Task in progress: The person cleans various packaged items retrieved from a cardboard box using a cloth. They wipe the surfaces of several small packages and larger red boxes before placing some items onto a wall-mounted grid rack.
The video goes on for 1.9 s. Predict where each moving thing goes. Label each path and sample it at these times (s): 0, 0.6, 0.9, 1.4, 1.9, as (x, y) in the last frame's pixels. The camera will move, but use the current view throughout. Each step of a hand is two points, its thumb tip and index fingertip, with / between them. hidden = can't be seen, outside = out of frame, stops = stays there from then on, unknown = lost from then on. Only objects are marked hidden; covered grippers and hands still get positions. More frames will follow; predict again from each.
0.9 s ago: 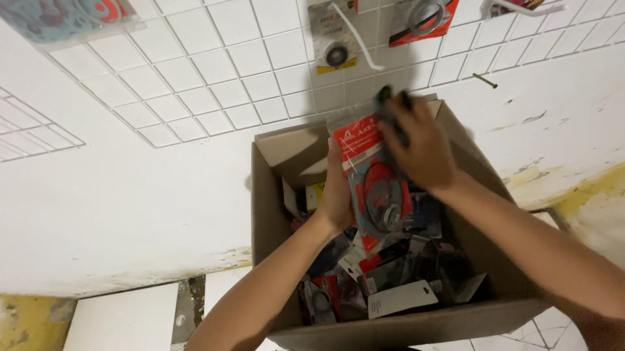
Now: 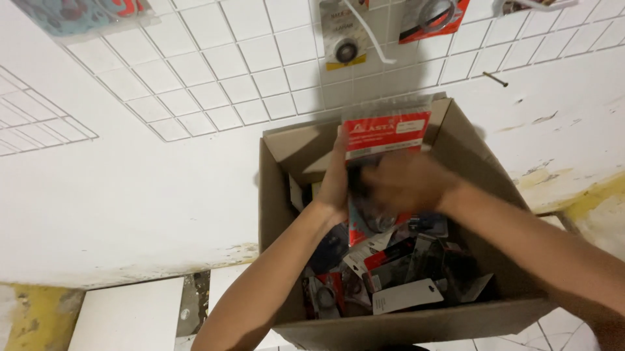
red and teal gasket package: (386, 166) (361, 155) (355, 153) (358, 159) (329, 143)
dark cloth: (361, 182) (347, 226) (385, 129) (379, 145) (378, 198)
left hand: (333, 123)/(376, 142) (301, 123)/(353, 124) (287, 128)/(343, 115) (296, 125)/(358, 121) (265, 109)/(326, 110)
right hand: (378, 198)/(374, 175) (360, 244)/(364, 232) (377, 149)/(384, 128) (369, 165)/(379, 144) (380, 220)/(368, 189)

